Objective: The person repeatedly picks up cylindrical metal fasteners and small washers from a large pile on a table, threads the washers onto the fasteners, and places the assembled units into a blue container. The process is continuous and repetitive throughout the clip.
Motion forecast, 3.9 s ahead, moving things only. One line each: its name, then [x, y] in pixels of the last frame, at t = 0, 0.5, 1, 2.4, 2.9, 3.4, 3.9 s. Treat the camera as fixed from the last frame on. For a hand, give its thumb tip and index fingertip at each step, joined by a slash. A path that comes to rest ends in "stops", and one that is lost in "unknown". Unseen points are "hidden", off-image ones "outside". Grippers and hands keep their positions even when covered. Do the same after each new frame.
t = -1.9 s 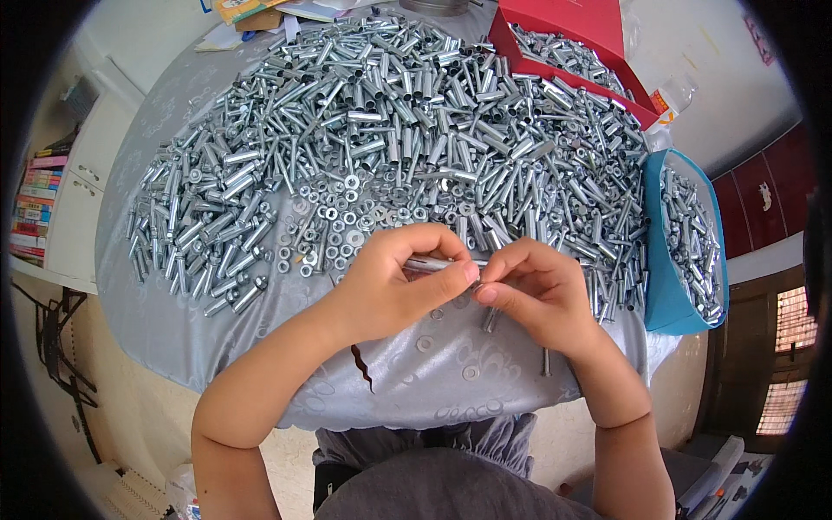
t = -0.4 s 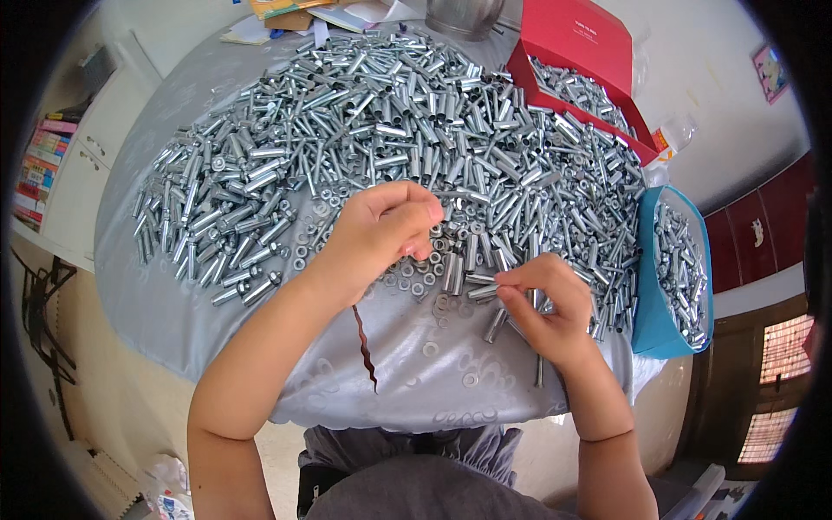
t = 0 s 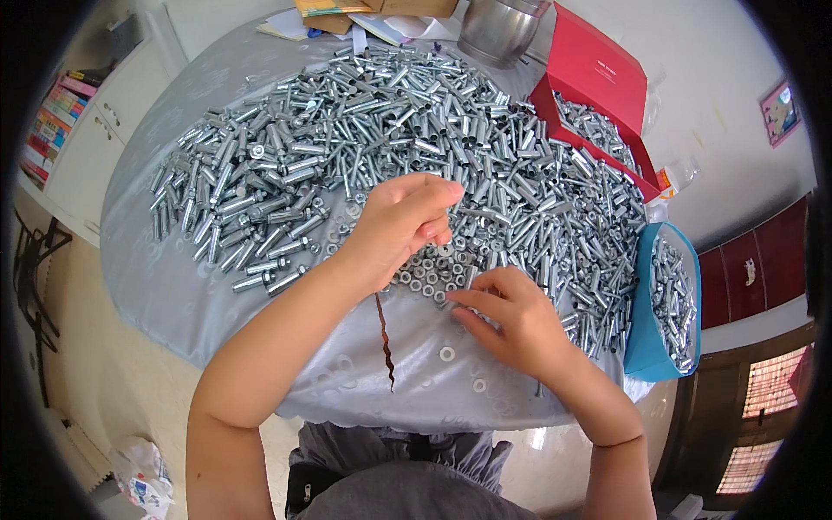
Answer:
small silver hex nut: hidden hidden hidden [509, 277] [508, 285] [507, 295] [503, 292]
left hand: [452, 190]/[447, 202] [454, 190]/[457, 196] [464, 204]/[466, 209] [501, 277]/[499, 281] [501, 280]/[500, 285] [499, 294]/[498, 296] [496, 269]/[494, 281]
right hand: [468, 315]/[461, 296] [450, 307]/[457, 299] [455, 325]/[448, 315] [512, 290]/[520, 266] [503, 300]/[519, 283] [496, 308]/[510, 287] [495, 304]/[505, 292]

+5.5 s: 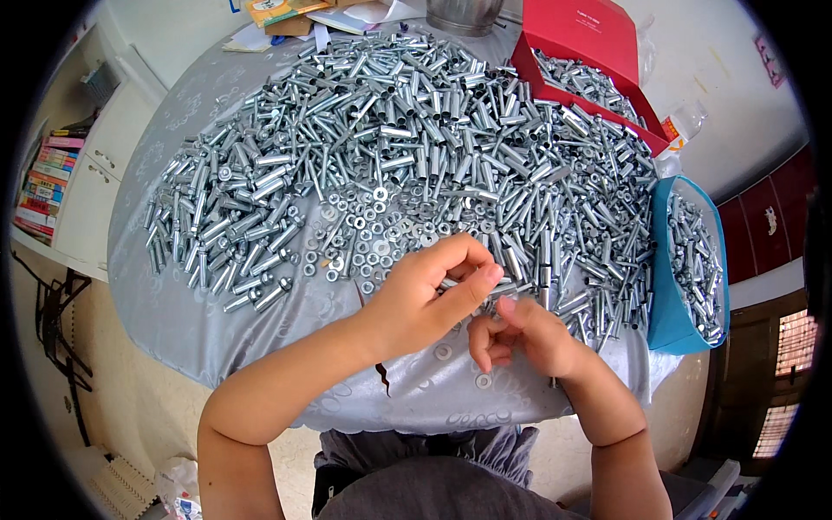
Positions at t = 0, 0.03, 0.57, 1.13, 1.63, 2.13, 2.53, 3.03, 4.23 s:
left hand: [493, 276]/[484, 278] [493, 276]/[484, 278] [493, 274]/[486, 279] [494, 278]/[489, 280] [495, 281]/[488, 281] [490, 270]/[483, 271] [486, 267]/[480, 269] [491, 275]/[484, 279] [482, 257]/[477, 268]
right hand: [495, 303]/[482, 354] [496, 302]/[482, 354] [496, 297]/[482, 318] [487, 294]/[493, 306] [491, 303]/[503, 315] [488, 315]/[504, 326] [490, 303]/[505, 317] [496, 291]/[508, 313] [483, 296]/[498, 313]

